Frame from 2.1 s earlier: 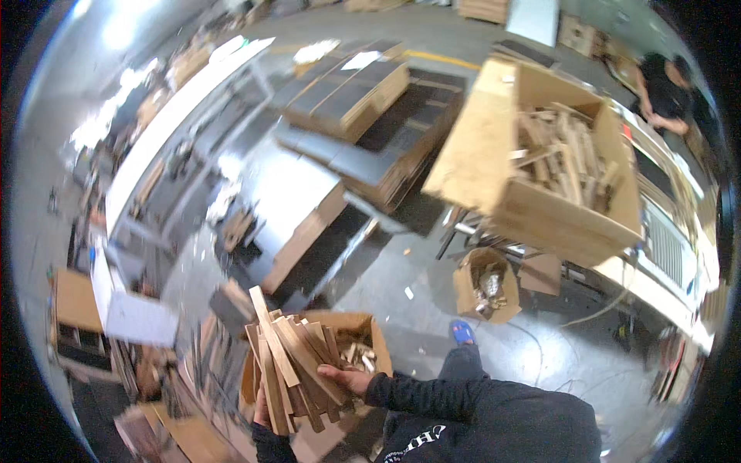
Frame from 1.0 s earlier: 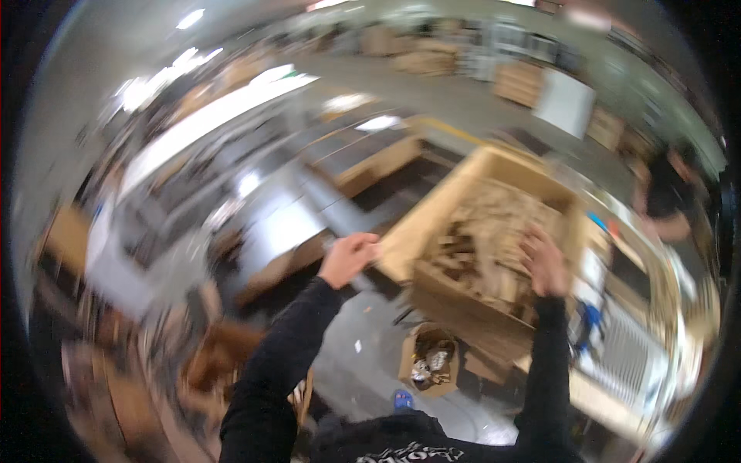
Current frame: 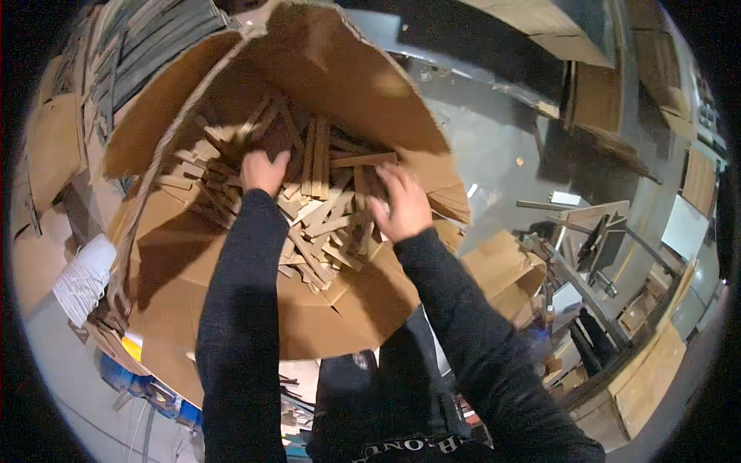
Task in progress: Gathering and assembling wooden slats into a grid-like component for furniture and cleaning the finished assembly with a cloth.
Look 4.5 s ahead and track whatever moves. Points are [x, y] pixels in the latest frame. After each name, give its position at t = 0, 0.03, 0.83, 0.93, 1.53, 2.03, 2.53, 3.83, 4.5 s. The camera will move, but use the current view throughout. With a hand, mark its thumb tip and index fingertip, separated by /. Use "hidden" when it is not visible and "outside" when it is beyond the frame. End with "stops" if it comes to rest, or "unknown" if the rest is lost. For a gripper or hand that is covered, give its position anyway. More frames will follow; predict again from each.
large bundle of wooden slats: [318, 208] [318, 208] [321, 203] [320, 196] [315, 195] [307, 187] [316, 188] [312, 245] [365, 381]
left hand: [280, 166]/[266, 159] [269, 163]/[256, 156] [294, 148]/[263, 140] [274, 123]/[258, 123] [276, 130]/[257, 130] [267, 134]/[255, 138] [286, 140]/[280, 148] [235, 209]/[259, 199] [263, 316]/[289, 294]
right hand: [377, 204]/[390, 178] [359, 186]/[369, 159] [384, 199]/[401, 211] [388, 199]/[396, 205] [346, 191]/[355, 199] [319, 191]/[318, 189] [337, 184]/[326, 188] [304, 227]/[303, 165] [325, 330]/[313, 288]

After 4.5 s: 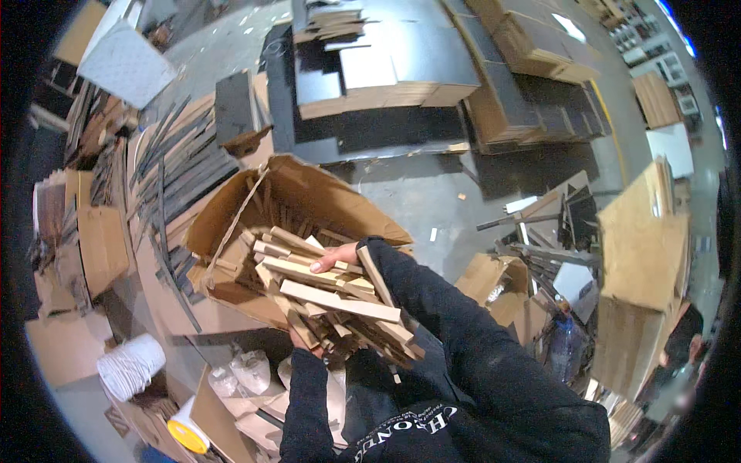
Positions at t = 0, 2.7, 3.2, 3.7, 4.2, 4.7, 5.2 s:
short wooden slat: hidden [379, 315] [342, 330] [346, 325] [396, 280] [396, 267] [396, 203]
small bunch of wooden slats: hidden [437, 345] [479, 353] [475, 322] [470, 295] [464, 264] [445, 251]
pale wooden slat: hidden [392, 268] [392, 268] [392, 268] [392, 268] [390, 275] [396, 211]
left hand: [284, 314]/[300, 302] [382, 315]/[372, 312] [344, 322]/[335, 329] [351, 317]/[348, 325] [398, 287]/[396, 282] [396, 277]/[400, 268] [405, 208]/[384, 202]
right hand: [306, 271]/[306, 277] [439, 343]/[437, 347] [472, 348]/[479, 344] [484, 312]/[484, 308] [479, 317]/[483, 309] [454, 270]/[462, 268] [438, 257]/[450, 256]

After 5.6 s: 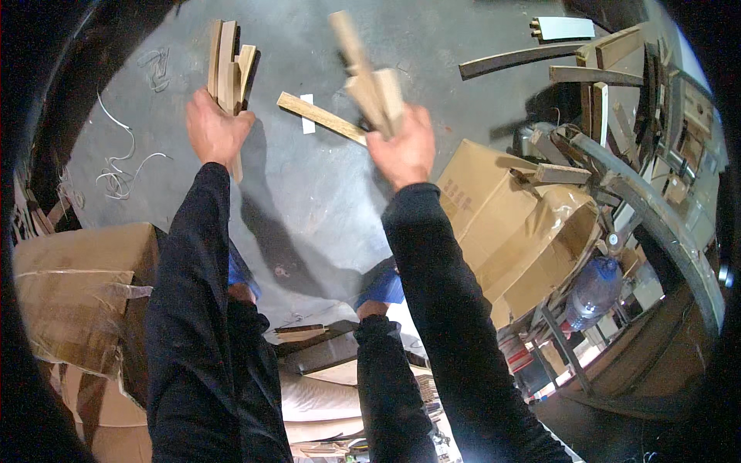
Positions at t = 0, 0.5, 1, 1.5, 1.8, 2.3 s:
short wooden slat: [228, 69] [292, 194] outside hidden hidden hidden
small bunch of wooden slats: [380, 102] [362, 228] outside hidden hidden hidden
pale wooden slat: [232, 81] [300, 199] [313, 453] hidden hidden hidden
pale wooden slat: [243, 83] [303, 207] outside hidden hidden hidden
brown wooden slat: [226, 98] [299, 211] [304, 458] hidden hidden hidden
pale wooden slat: [324, 119] [360, 216] outside hidden hidden hidden
brown wooden slat: [359, 67] [363, 227] outside hidden hidden hidden
left hand: [242, 113]/[214, 100] [308, 219]/[290, 199] outside/[319, 462] unknown
right hand: [375, 138]/[393, 111] [346, 258]/[355, 247] outside unknown

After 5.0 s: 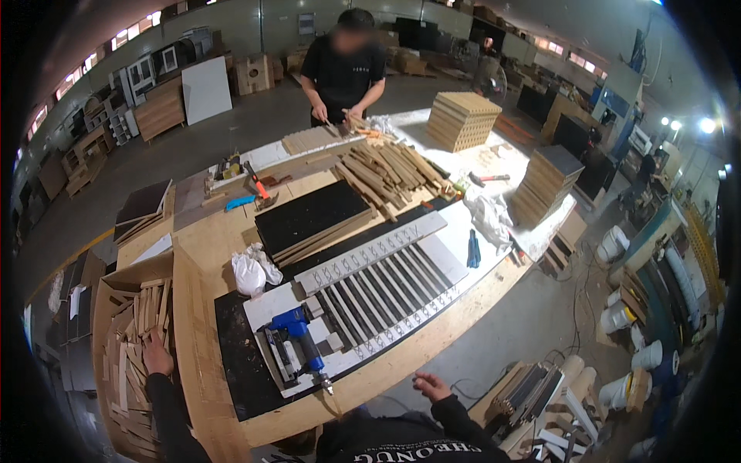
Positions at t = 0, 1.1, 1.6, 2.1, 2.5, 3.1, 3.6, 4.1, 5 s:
handful of wooden slats: hidden hidden [150, 362] [120, 366] [257, 304] [386, 310] [463, 282] [470, 262] [464, 270]
left hand: [161, 354]/[152, 328] [175, 361]/[156, 337] [156, 369]/[147, 352] [130, 380]/[124, 363] [257, 318]/[256, 301] [284, 297]/[275, 292] [246, 333]/[242, 335] [233, 348]/[227, 350] [376, 333]/[364, 321]
right hand: [418, 380]/[416, 374] [370, 352]/[367, 344] [414, 343]/[412, 336] [358, 335]/[349, 323] [275, 263]/[246, 265] [397, 282]/[388, 276] [463, 273]/[447, 269] [473, 260]/[457, 256] [467, 269]/[446, 264]

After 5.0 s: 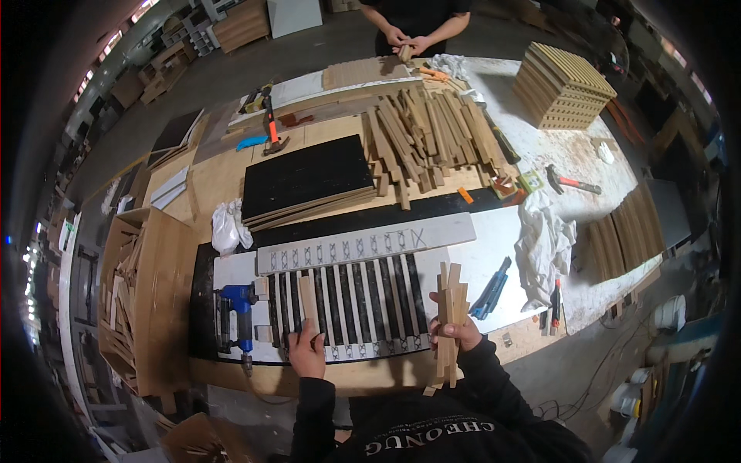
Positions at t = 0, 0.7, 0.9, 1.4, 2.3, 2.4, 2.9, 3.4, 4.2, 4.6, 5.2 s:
handful of wooden slats: [449, 322] [429, 340] [416, 323] [421, 317] [411, 323] [416, 321] [421, 329] [411, 317] [417, 329] [412, 335] [437, 333]
flat wooden slat: hidden hidden hidden hidden [361, 305] [330, 313] [322, 318] [323, 307] stops
flat wooden slat: hidden hidden hidden hidden hidden hidden [414, 337] [399, 322] [346, 300] stops
flat wooden slat: hidden hidden hidden hidden hidden hidden hidden hidden hidden [397, 318] [363, 320]
left hand: [320, 337]/[309, 322] [336, 332]/[329, 321] [397, 354]/[389, 338] [333, 340]/[325, 326] [371, 347]/[360, 332] [340, 349]/[324, 332] [331, 359]/[324, 338] [406, 360]/[390, 339] [363, 344]/[352, 316] [396, 352]/[378, 331] [375, 363]/[370, 336]
right hand: [446, 330]/[437, 296] [421, 355]/[413, 327] [404, 337]/[400, 324] [410, 321]/[408, 313] [394, 325]/[393, 310] [401, 322]/[399, 306] [407, 325]/[404, 314] [395, 322]/[395, 315] [408, 322]/[403, 317] [396, 328]/[394, 322] [430, 327]/[420, 313]

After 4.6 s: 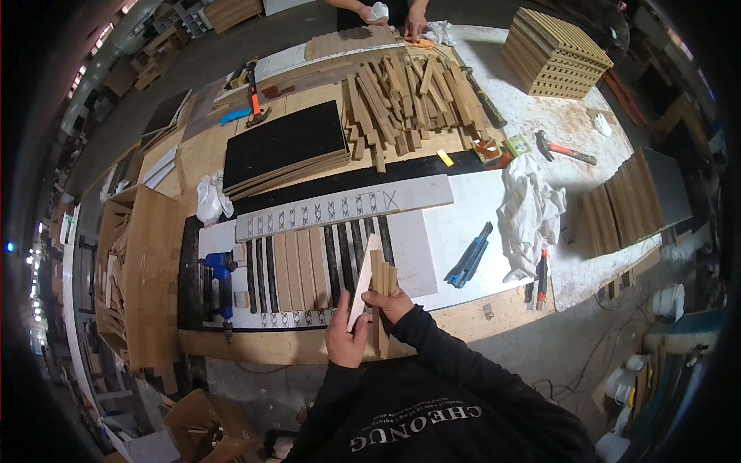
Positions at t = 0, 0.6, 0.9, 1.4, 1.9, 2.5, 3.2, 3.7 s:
handful of wooden slats: [383, 301] [408, 300] [404, 303] [396, 301] [407, 301] [407, 302] [412, 301] [414, 303]
flat wooden slat: [364, 281] [333, 284] [331, 273] [331, 266] stops
flat wooden slat: hidden hidden [396, 300] [372, 291] [352, 287] [346, 264] stops
flat wooden slat: hidden hidden hidden hidden [403, 301] [397, 300] [363, 276] [357, 257]
left hand: [364, 317]/[346, 295] [349, 330]/[343, 301] [341, 326]/[335, 291] [376, 322]/[366, 302] [371, 327]/[359, 301] [373, 316]/[364, 283] [371, 319]/[367, 293] [364, 299]/[358, 268]
right hand: [366, 293]/[364, 287] [400, 292]/[391, 278] [403, 300]/[393, 282] [384, 290]/[379, 277] [401, 287]/[392, 271] [405, 285]/[392, 269] [409, 274]/[400, 262] [416, 274]/[403, 261]

